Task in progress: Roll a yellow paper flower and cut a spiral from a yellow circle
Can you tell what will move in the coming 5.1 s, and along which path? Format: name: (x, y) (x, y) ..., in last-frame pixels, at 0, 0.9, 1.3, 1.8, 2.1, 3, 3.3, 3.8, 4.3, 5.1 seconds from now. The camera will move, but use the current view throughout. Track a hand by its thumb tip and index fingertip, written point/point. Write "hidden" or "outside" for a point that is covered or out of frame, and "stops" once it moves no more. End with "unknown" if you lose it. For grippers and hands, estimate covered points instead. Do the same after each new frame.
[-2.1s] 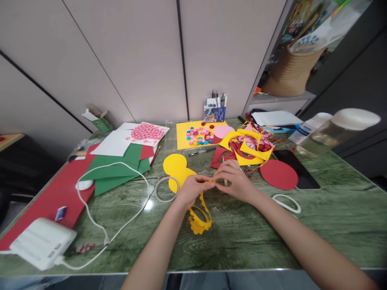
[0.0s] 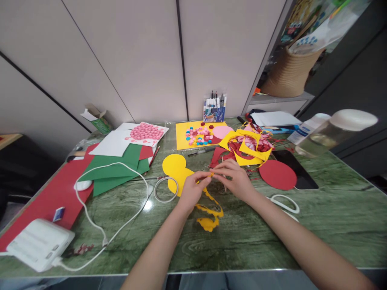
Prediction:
yellow scalloped paper spiral strip: (210, 209) (222, 199) (223, 201) (223, 200) (224, 200) (224, 203) stops
left hand: (212, 179)/(214, 176) (212, 179)/(213, 168) (213, 180)/(215, 172) (214, 181)/(216, 175) (215, 182)/(217, 177) (221, 185)/(224, 183) (220, 184)/(220, 182) (213, 178)/(209, 172) (214, 178)/(211, 172) (217, 182)/(212, 176)
right hand: (215, 175)/(209, 172) (218, 172)/(214, 170) (217, 171)/(217, 172) (216, 175)/(218, 174) (216, 177)/(219, 176) (213, 183)/(224, 182) (212, 184)/(222, 182) (212, 181)/(205, 178) (213, 176)/(212, 175) (212, 179)/(216, 181)

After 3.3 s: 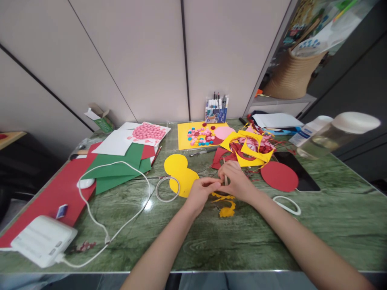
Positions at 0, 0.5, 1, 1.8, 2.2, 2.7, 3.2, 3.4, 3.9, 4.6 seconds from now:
yellow scalloped paper spiral strip: (225, 202) (223, 203) (225, 204) (225, 204) (225, 202) (220, 198) (216, 203) (218, 204) stops
left hand: (222, 185)/(222, 182) (215, 178)/(211, 173) (216, 178)/(213, 172) (219, 182)/(214, 176) (216, 180)/(211, 174) (216, 179)/(210, 171) (217, 180)/(212, 172) (219, 181)/(214, 173) (221, 182)/(216, 175) (216, 179)/(211, 171)
right hand: (214, 184)/(224, 182) (214, 181)/(207, 178) (215, 176)/(214, 176) (214, 179)/(218, 181) (214, 180)/(213, 180) (215, 176)/(210, 175) (215, 176)/(215, 177) (215, 177)/(216, 178) (215, 179)/(220, 181) (214, 180)/(209, 177)

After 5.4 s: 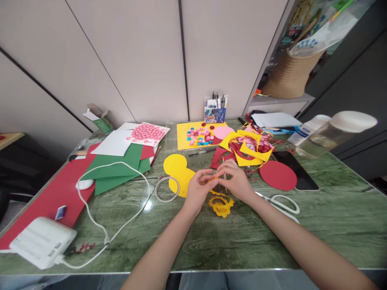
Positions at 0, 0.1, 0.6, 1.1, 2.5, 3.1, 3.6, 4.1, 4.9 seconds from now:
yellow scalloped paper spiral strip: (221, 202) (222, 203) (222, 204) (219, 201) (219, 197) (216, 200) (213, 199) stops
right hand: (215, 177)/(214, 179) (215, 177)/(215, 180) (214, 180)/(220, 182) (213, 180)/(216, 180) (214, 178)/(215, 179) (214, 179)/(216, 180) (214, 179)/(206, 177) (213, 178)/(213, 178) (212, 181)/(210, 182)

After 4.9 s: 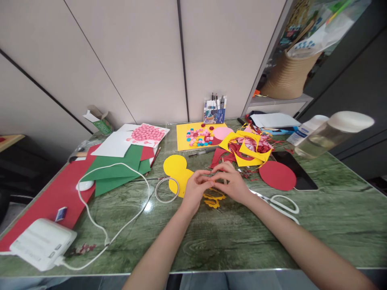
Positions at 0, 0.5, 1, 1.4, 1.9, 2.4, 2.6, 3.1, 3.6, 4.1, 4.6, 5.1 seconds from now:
yellow scalloped paper spiral strip: (213, 198) (211, 196) (213, 200) (214, 201) (212, 202) (212, 202) (215, 202) (215, 203) (216, 200) (215, 202) (220, 202) (216, 198)
right hand: (212, 181)/(210, 182) (211, 183)/(206, 182) (212, 178)/(212, 177) (213, 180)/(215, 180) (214, 182)/(211, 180) (212, 179)/(208, 179) (212, 179)/(211, 180) (212, 183)/(217, 185) (212, 183)/(205, 180) (214, 179)/(213, 180) (212, 183)/(219, 184) (213, 183)/(212, 182)

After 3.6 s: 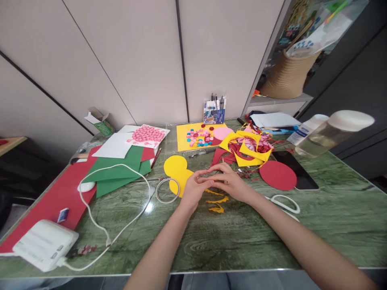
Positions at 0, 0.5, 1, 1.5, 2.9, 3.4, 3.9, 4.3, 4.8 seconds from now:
right hand: (212, 183)/(205, 180) (214, 179)/(214, 180) (213, 183)/(219, 184) (213, 184)/(212, 182) (213, 185)/(219, 185) (213, 184)/(208, 181) (214, 180)/(211, 179) (213, 181)/(213, 181) (212, 186)/(207, 184)

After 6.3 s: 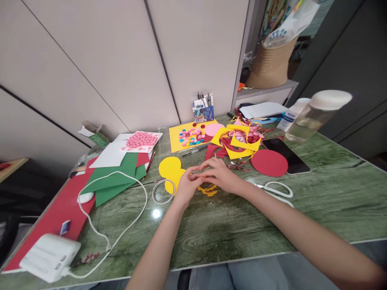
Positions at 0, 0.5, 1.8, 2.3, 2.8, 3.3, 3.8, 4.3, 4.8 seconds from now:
right hand: (203, 179)/(197, 178) (204, 179)/(206, 179) (204, 175)/(202, 175) (205, 180)/(207, 177) (206, 180)/(207, 177) (205, 177)/(199, 176) (204, 176)/(204, 175) (204, 177)/(203, 175) (203, 174)/(197, 173)

